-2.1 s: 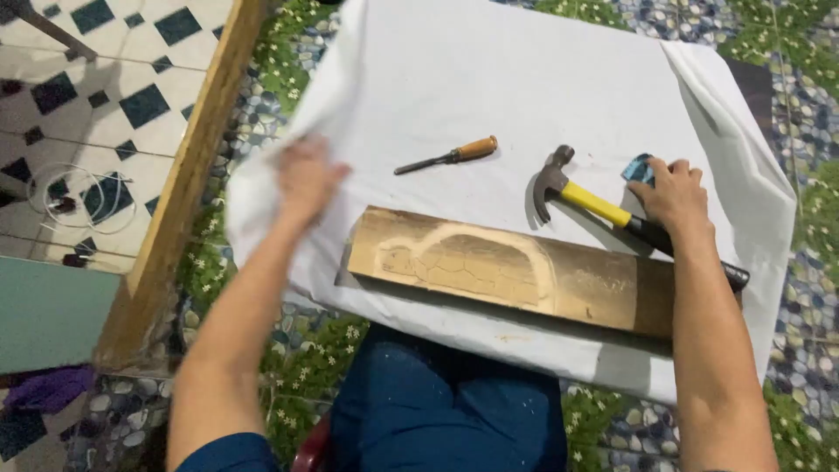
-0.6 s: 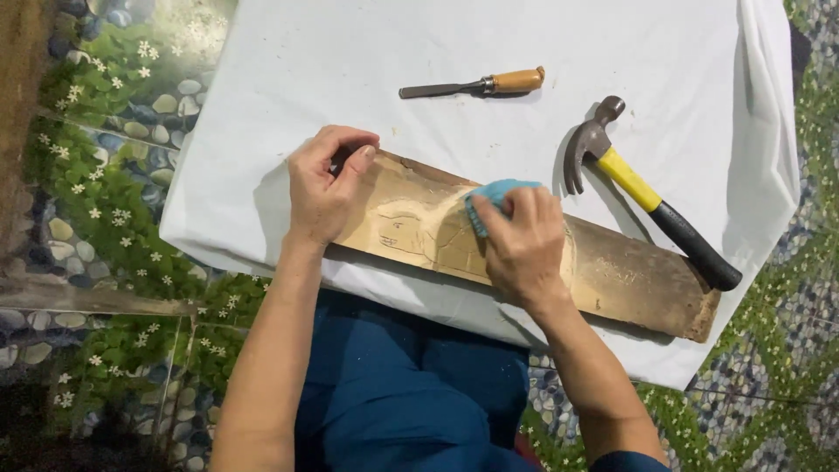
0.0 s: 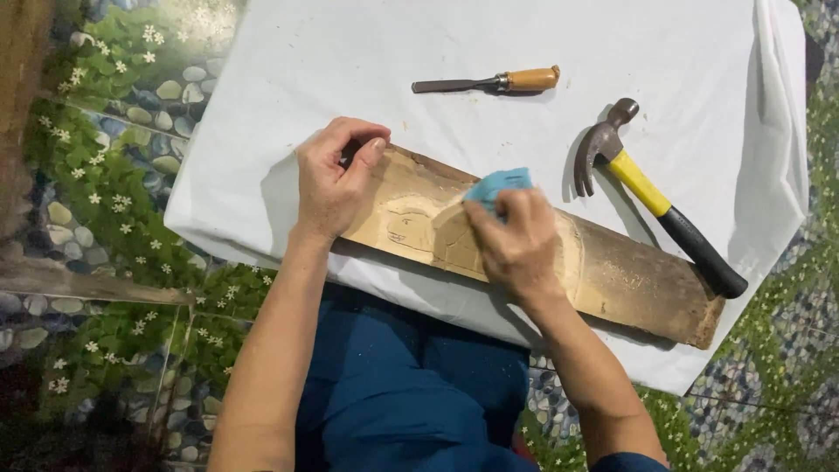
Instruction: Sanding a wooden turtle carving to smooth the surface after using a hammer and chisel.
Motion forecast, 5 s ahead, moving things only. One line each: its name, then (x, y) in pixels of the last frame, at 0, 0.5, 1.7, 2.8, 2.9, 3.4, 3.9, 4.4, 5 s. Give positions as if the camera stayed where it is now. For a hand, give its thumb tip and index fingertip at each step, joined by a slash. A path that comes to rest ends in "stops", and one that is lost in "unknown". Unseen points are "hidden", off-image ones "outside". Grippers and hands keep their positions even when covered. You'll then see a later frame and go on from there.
blue sandpaper piece: (498, 190) (477, 194) (481, 192) (464, 218) (472, 213) (461, 230) (509, 258) (548, 234) (562, 184)
right hand: (470, 209)/(470, 209) (446, 219)/(445, 221) (459, 212)/(455, 215) (455, 237)/(438, 239) (462, 228)/(451, 224) (453, 248)/(437, 244) (518, 262)/(505, 262) (558, 230)/(542, 222) (560, 192)/(537, 184)

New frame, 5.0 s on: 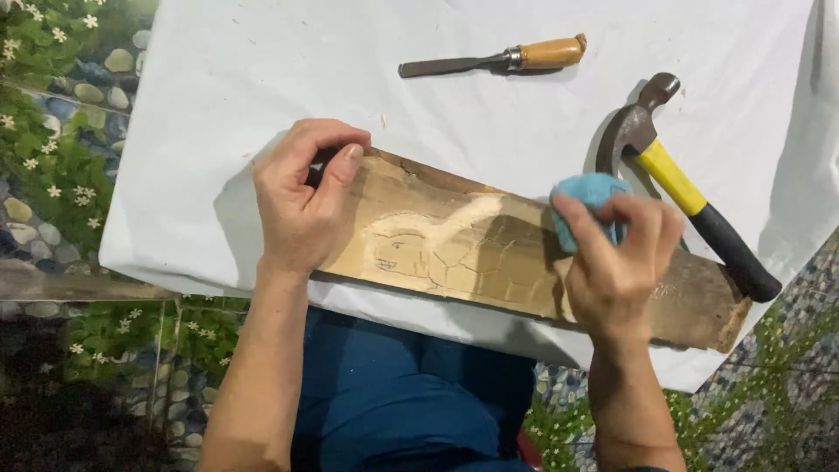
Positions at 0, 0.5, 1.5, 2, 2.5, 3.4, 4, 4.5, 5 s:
blue sandpaper piece: (586, 203) (512, 224) (544, 186) (549, 170) (523, 201) (488, 266) (506, 238) (499, 204) (495, 206)
wooden plank with turtle carving: (531, 254) (536, 250) (529, 252) (527, 255) (523, 254) (513, 261) stops
right hand: (583, 213)/(555, 201) (484, 255)/(477, 258) (503, 214)/(506, 206) (498, 199)/(500, 199) (487, 232)/(492, 240) (465, 270)/(456, 271) (498, 254)/(474, 249) (473, 222)/(475, 217) (469, 227)/(463, 226)

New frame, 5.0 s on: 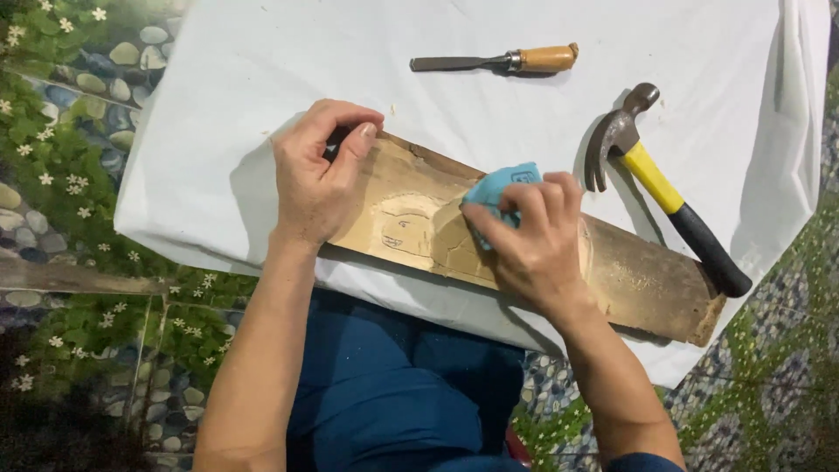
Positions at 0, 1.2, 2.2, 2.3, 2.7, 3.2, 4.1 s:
blue sandpaper piece: (499, 194) (525, 183) (489, 197) (480, 193) (480, 192) (476, 188) (488, 195)
right hand: (474, 213)/(469, 211) (500, 198)/(500, 200) (463, 219)/(455, 223) (452, 216)/(444, 220) (453, 217)/(448, 225) (447, 214)/(445, 225) (456, 228)/(449, 234)

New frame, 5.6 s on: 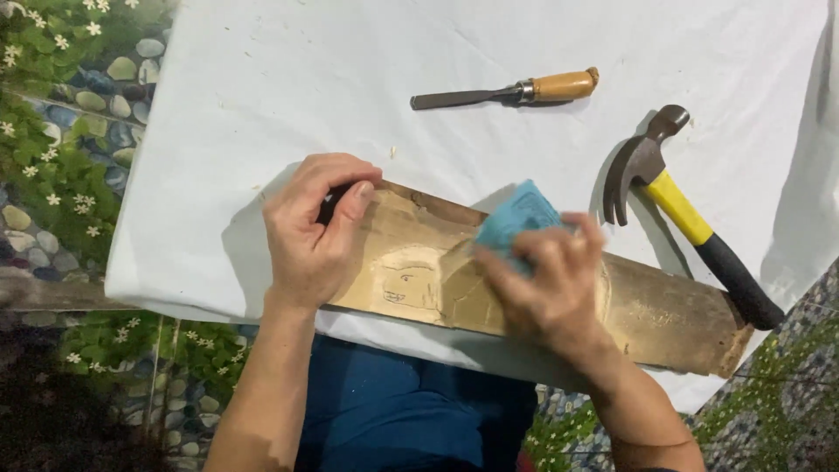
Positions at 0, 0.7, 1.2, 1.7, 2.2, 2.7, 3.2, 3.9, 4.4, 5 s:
blue sandpaper piece: (516, 220) (599, 230) (559, 305) (527, 269) (508, 268) (528, 250) (492, 268) (492, 265) (466, 282) (454, 290)
wooden plank with turtle carving: (535, 281) (560, 314) (597, 321) (594, 323) (549, 311) (535, 309) (530, 307) (523, 313) stops
left hand: (365, 176)/(376, 173) (361, 184)/(373, 186) (363, 189)/(372, 181) (364, 190)/(372, 185) (361, 184)/(372, 185) (353, 183)/(365, 186) stops
right hand: (486, 247)/(478, 256) (556, 249)/(550, 257) (557, 305)/(561, 298) (522, 261)/(517, 255) (498, 262)/(493, 248) (524, 246)/(517, 236) (465, 275)/(475, 253) (487, 259)/(475, 256) (454, 272)/(452, 264) (443, 274)/(438, 272)

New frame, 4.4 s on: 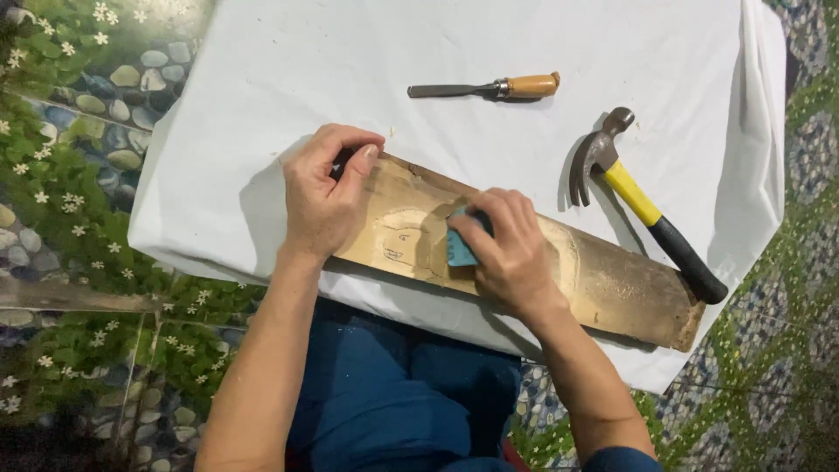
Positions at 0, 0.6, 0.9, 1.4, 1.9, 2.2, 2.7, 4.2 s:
blue sandpaper piece: (464, 239) (453, 247) (449, 247) (450, 242) (455, 247) (452, 256) (463, 240) (498, 222)
right hand: (454, 230)/(452, 223) (443, 234)/(439, 230) (433, 237)/(428, 229) (436, 235)/(433, 228) (440, 241)/(433, 233) (439, 244)/(433, 238) (456, 228)/(449, 227) (509, 215)/(488, 211)

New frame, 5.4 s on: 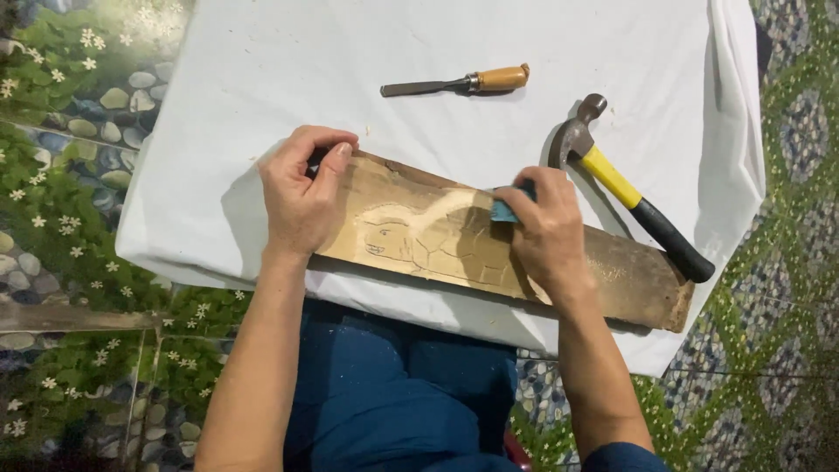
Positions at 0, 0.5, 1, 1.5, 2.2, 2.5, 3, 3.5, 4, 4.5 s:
blue sandpaper piece: (509, 205) (489, 218) (459, 217) (596, 267) (617, 357) (616, 328) (547, 226) (534, 224) (536, 219) (522, 217)
wooden plank with turtle carving: (501, 241) (502, 239) (496, 241) (542, 260) (562, 267) (570, 270) (526, 246) (508, 241) stops
left hand: (345, 138)/(356, 142) (344, 138)/(355, 141) (342, 138)/(351, 140) (361, 158)/(367, 153) (536, 275)/(538, 223) (528, 215)/(549, 194) (522, 202)/(534, 197) (513, 198)/(531, 194) (508, 195)/(535, 192) (505, 185)/(535, 185)
right hand: (504, 205)/(498, 196) (484, 210)/(472, 206) (457, 211)/(444, 210) (600, 265)/(585, 246) (614, 347)/(615, 339) (619, 319)/(610, 308) (548, 214)/(535, 216) (514, 234)/(522, 216) (517, 224)/(523, 213) (500, 230)/(508, 205)

